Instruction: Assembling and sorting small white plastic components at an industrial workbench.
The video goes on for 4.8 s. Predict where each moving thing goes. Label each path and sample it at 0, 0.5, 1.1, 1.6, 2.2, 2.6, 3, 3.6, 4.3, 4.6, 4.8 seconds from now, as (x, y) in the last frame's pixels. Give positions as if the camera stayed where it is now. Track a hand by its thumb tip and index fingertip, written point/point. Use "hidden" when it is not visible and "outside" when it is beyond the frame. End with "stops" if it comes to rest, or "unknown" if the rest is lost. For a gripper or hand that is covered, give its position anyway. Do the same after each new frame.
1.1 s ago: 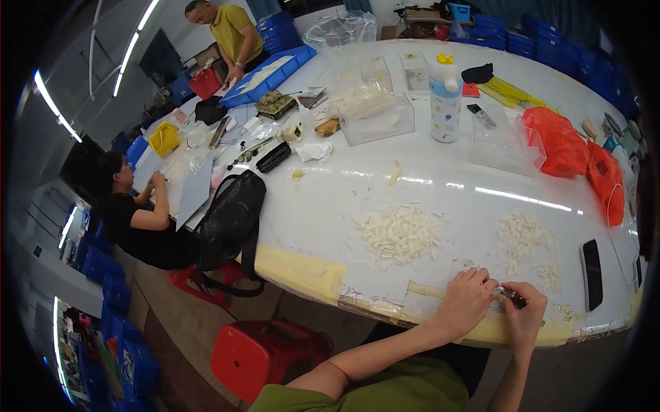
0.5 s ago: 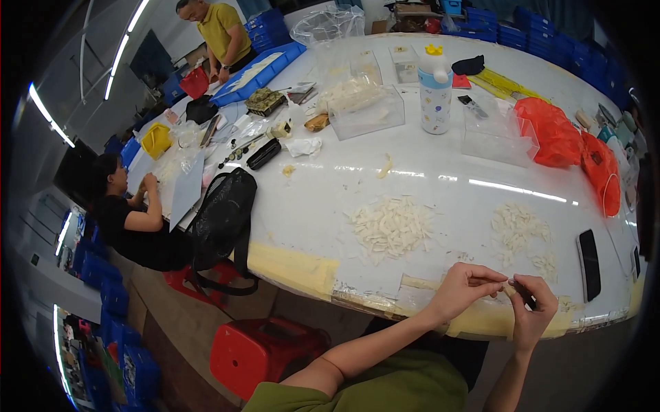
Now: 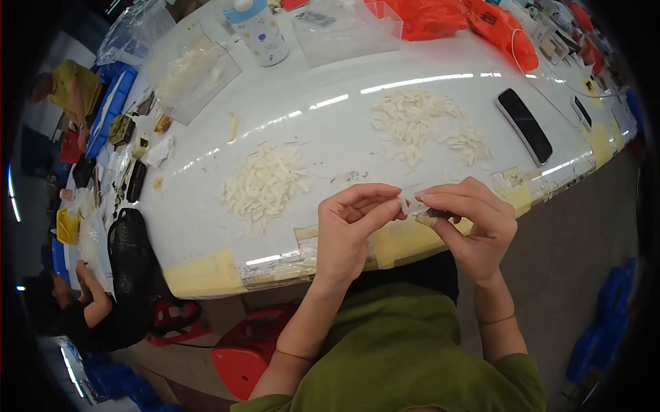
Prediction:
metal craft knife: (439, 213) (430, 224) (437, 235) (453, 236) (455, 227) (455, 225) (446, 228) (440, 233) (428, 194) (443, 187) (459, 193)
small white plastic piece: (403, 205) (416, 217) (419, 225) (424, 210) (430, 234) (427, 219) (424, 231) (424, 233) hidden hidden hidden
left hand: (394, 209)/(396, 190) (407, 219)/(413, 200) (407, 227)/(412, 215) (417, 218)/(422, 203) (426, 239)/(422, 217) (423, 226)/(424, 204) (419, 237)/(420, 217) (419, 238)/(421, 222) (366, 196)/(366, 179) (409, 200)/(408, 181) (427, 203)/(427, 184)
right hand: (435, 220)/(424, 201) (429, 231)/(419, 214) (432, 239)/(417, 222) (447, 235)/(440, 221) (447, 235)/(442, 215) (444, 232)/(442, 211) (440, 235)/(438, 216) (442, 236)/(436, 220) (422, 192)/(410, 178) (434, 193)/(427, 177) (445, 203)/(440, 180)

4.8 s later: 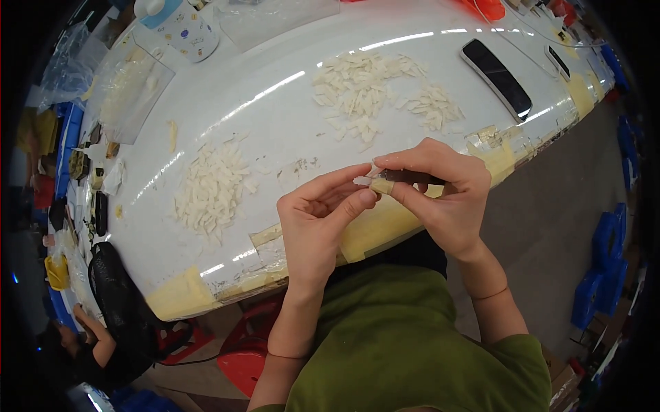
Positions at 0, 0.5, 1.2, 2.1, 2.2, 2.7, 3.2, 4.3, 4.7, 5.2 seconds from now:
metal craft knife: (409, 177) (408, 210) (403, 224) (395, 236) (395, 233) (396, 234) (422, 151) (424, 185) (431, 190) (441, 180)
small white plastic piece: (363, 181) (370, 211) (374, 228) (371, 235) (374, 238) (375, 234) hidden hidden hidden hidden
left hand: (369, 194)/(366, 170) (364, 218)/(372, 201) (369, 234)/(369, 211) (369, 244)/(366, 233) (369, 244)/(367, 233) (370, 241)/(369, 232) (187, 200)/(182, 190) (199, 282)/(189, 268) (201, 284)/(193, 267) (208, 269)/(191, 258)
right hand: (394, 191)/(379, 165) (405, 216)/(390, 197) (398, 230)/(382, 211) (396, 237)/(384, 223) (397, 236)/(384, 222) (401, 232)/(390, 220) (415, 159)/(403, 137) (409, 181)/(399, 165) (414, 190)/(407, 174) (429, 187)/(423, 172)

